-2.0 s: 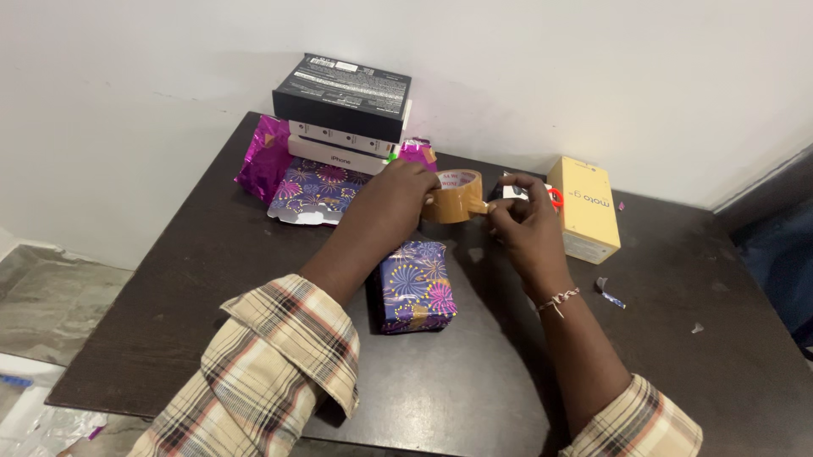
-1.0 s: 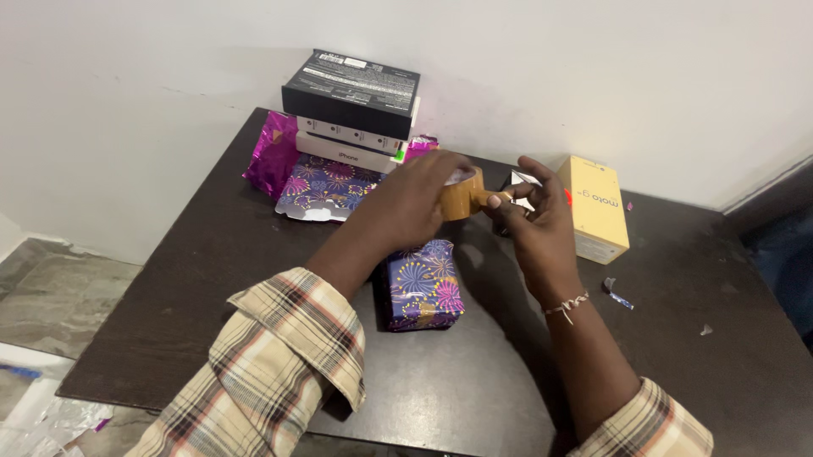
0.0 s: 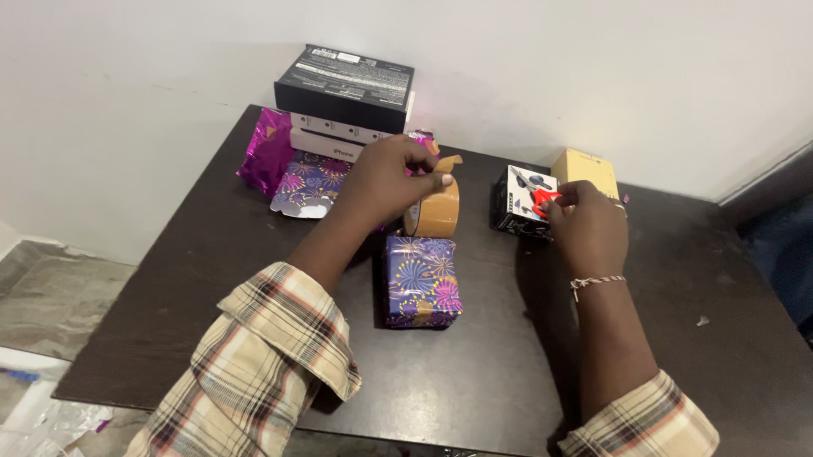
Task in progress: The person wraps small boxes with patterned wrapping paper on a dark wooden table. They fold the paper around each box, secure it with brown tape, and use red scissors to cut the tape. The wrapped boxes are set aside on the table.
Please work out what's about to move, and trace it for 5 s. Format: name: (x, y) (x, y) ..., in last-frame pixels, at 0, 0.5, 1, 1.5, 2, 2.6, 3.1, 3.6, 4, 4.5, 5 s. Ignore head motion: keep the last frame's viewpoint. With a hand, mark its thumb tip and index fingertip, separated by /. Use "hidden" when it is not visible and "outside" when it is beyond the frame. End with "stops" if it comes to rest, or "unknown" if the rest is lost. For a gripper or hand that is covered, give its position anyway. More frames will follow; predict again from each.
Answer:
brown tape roll: (434, 209) (434, 210) (441, 227) (445, 234) (447, 228) (472, 206) stops
red scissors: (544, 201) (495, 212) (501, 239) (499, 237) (503, 231) (544, 196) (549, 193) (530, 194) stops
small strip of brown tape: hidden hidden hidden hidden (467, 179) (464, 175) (468, 177) (467, 176) (466, 180) (470, 173) (482, 194)
left hand: (451, 182)/(437, 172) (452, 181)/(442, 172) (473, 204)/(462, 190) (481, 218)/(476, 204) (473, 190)/(469, 186) (473, 183)/(470, 189) (476, 186)/(468, 190) (474, 187)/(464, 192) (473, 189)/(466, 190) (474, 177)/(476, 176) (481, 202)/(471, 192)
right hand: (550, 203)/(561, 195) (507, 220)/(503, 213) (509, 263)/(523, 230) (501, 264)/(527, 230) (516, 247)/(527, 211) (552, 204)/(556, 192) (560, 196)/(556, 186) (548, 190)/(542, 183) (477, 216)/(484, 218) (495, 200)/(512, 190) (490, 203)/(495, 195)

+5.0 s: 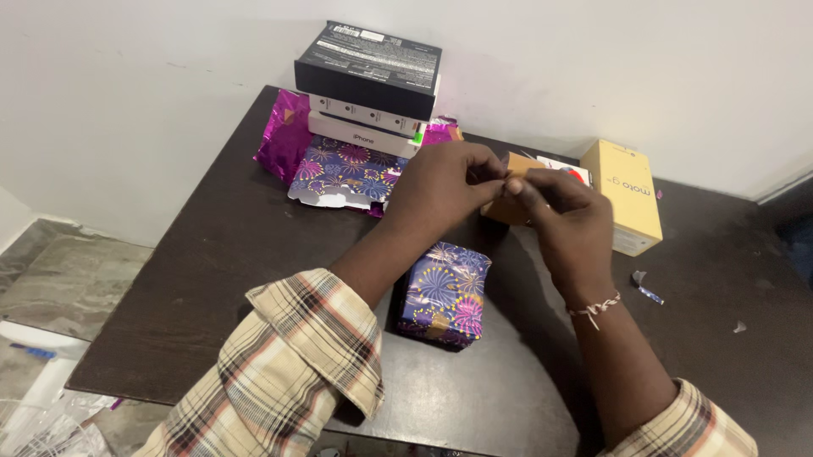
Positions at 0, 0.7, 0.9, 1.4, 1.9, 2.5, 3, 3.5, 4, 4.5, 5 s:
small box wrapped in firework paper: (445, 294) (448, 284) (462, 220) (484, 209) (478, 212) (480, 210) (473, 213) (472, 216) stops
small strip of brown tape: (507, 179) (526, 169) (530, 167) (534, 159) (536, 165) (511, 175) (482, 176) (487, 182) (498, 188) stops
left hand: (507, 187)/(494, 176) (455, 269)/(431, 239) (464, 208)/(454, 174) (477, 197)/(478, 176) (470, 184)/(477, 168) (480, 173)/(477, 164) (471, 179)/(468, 147) (473, 182)/(469, 150) (473, 183)/(470, 155) (473, 181)/(475, 168) (474, 183)/(483, 171)
right hand: (515, 189)/(520, 181) (526, 176)/(527, 170) (529, 172)/(528, 167) (541, 170)/(536, 158) (557, 168)/(564, 144) (526, 168)/(531, 148) (493, 172)/(516, 139) (485, 189)/(521, 147) (511, 197)/(532, 181) (501, 162)/(535, 212) (517, 203)/(530, 199)

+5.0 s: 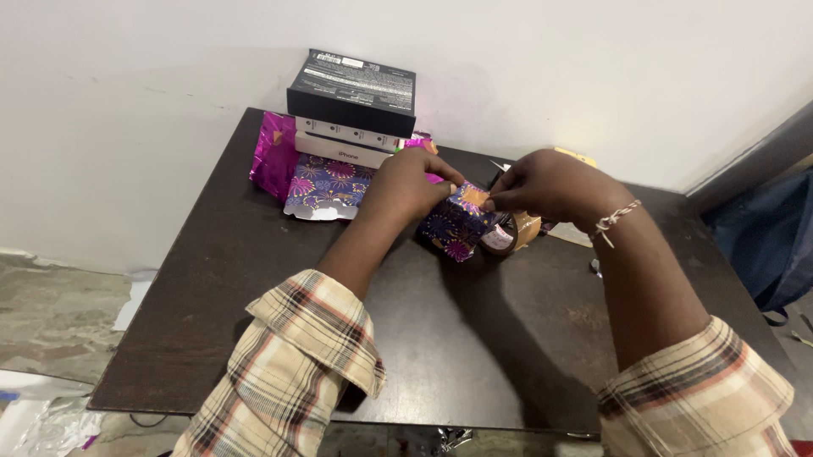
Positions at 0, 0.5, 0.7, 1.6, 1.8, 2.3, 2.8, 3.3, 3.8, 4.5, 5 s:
small box wrapped in firework paper: (459, 222) (463, 220) (458, 218) (467, 222) (464, 222) (466, 225) (473, 224) (469, 227) (471, 205) (462, 154) (470, 151)
small strip of brown tape: (475, 197) (481, 193) (475, 193) (475, 174) (474, 180) (472, 186) (484, 193) (481, 196) (479, 177) hidden hidden
left hand: (453, 191)/(459, 180) (459, 187)/(465, 178) (459, 187)/(465, 179) (462, 194)/(458, 135) (461, 191)/(463, 141) (461, 192)/(477, 161) (463, 190)/(471, 179) (465, 210)/(471, 185) (454, 201)/(466, 167) (430, 136)/(427, 148) (444, 132)/(437, 131)
right hand: (491, 206)/(502, 202) (499, 199)/(512, 196) (489, 199)/(503, 194) (493, 174)/(493, 172) (494, 178)/(496, 180) (483, 185)/(485, 196) (494, 204)/(519, 210) (497, 201)/(506, 208) (538, 142)/(538, 144) (476, 185)/(491, 134) (495, 172)/(509, 125)

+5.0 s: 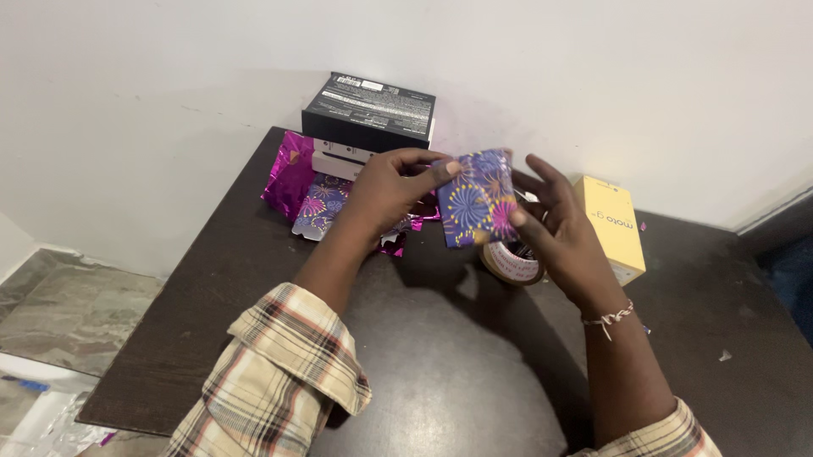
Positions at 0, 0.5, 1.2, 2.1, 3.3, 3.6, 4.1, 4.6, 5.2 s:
brown tape roll: (513, 258) (513, 258) (543, 260) (486, 214) (491, 219) stops
small box wrapped in firework paper: (478, 198) (595, 146) (661, 271) (668, 268) stops
firework-patterned wrapping paper sheet: (321, 209) (321, 209) (321, 209) (321, 209) (321, 209) (321, 209) (362, 219) (353, 219) (437, 290)
left hand: (457, 168)/(453, 164) (509, 226)/(490, 178) (503, 262)/(500, 231) (498, 246)/(463, 200) (325, 234)/(329, 199) (327, 201)/(293, 196) (318, 205)/(300, 205) (303, 176)/(318, 167) (401, 254)/(402, 240)
right hand: (511, 212)/(530, 160) (624, 176)/(627, 151) (692, 266)/(700, 272) (617, 220)/(620, 218) (512, 246)/(515, 239) (463, 282)/(458, 265) (467, 276)/(467, 234) (468, 267)/(474, 227) (492, 258)/(488, 239)

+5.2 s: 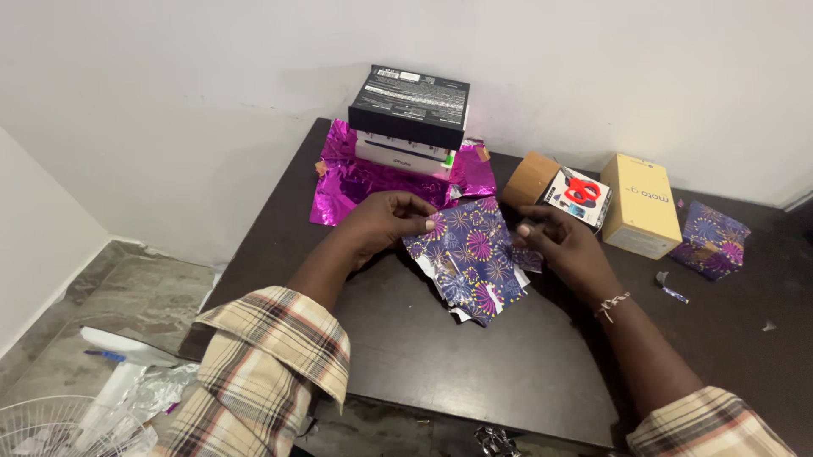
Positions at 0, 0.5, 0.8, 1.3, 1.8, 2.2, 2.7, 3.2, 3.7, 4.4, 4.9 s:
firework-patterned wrapping paper sheet: (470, 258) (485, 263) (485, 284) (486, 285) (501, 296) (501, 314) (477, 295) (455, 291) (460, 289) (458, 284) (487, 276)
black and white earbuds box: (574, 203) (574, 203) (574, 203) (574, 212) (580, 223) (620, 218) (669, 213) (552, 422) (552, 422) (522, 354) (477, 334)
left hand: (435, 227)/(435, 214) (442, 237)/(444, 222) (457, 255)/(452, 256) (445, 260)/(419, 247) (480, 347)/(481, 302) (482, 349)/(478, 316) (436, 262)/(428, 254) (421, 246)/(412, 226) (432, 249)/(419, 233) (437, 254)/(429, 238) (456, 286)/(451, 257)
right hand: (524, 231)/(521, 214) (528, 237)/(521, 242) (519, 250)/(513, 240) (565, 239)/(580, 214) (576, 252)/(594, 221) (662, 234)/(639, 223) (701, 231)/(663, 216) (534, 318)/(536, 313) outside/(579, 343) (513, 387)/(535, 314) (456, 368)/(487, 314)

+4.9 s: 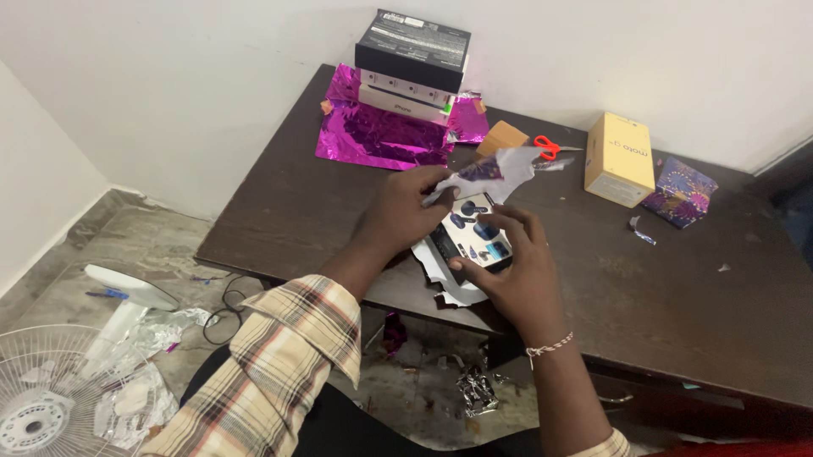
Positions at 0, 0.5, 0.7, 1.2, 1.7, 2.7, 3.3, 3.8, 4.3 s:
firework-patterned wrapping paper sheet: (483, 182) (496, 227) (493, 229) (490, 234) (492, 240) (493, 241) (485, 234) stops
black and white earbuds box: (471, 235) (465, 264) hidden hidden hidden hidden hidden hidden hidden
left hand: (455, 196)/(452, 173) (446, 241)/(460, 218) (451, 253)/(466, 226) (452, 269)/(471, 251) (455, 269)/(473, 256) (468, 269)/(476, 251) (462, 298)/(467, 273) (462, 272)/(465, 255) (466, 265)/(458, 257)
right hand: (452, 264)/(481, 220) (450, 263)/(484, 227) (456, 263)/(496, 221) (477, 266)/(515, 221) (559, 244)/(563, 215) (488, 273)/(495, 246) (489, 268)/(496, 240) (485, 280)/(493, 242) (489, 268)/(494, 234)

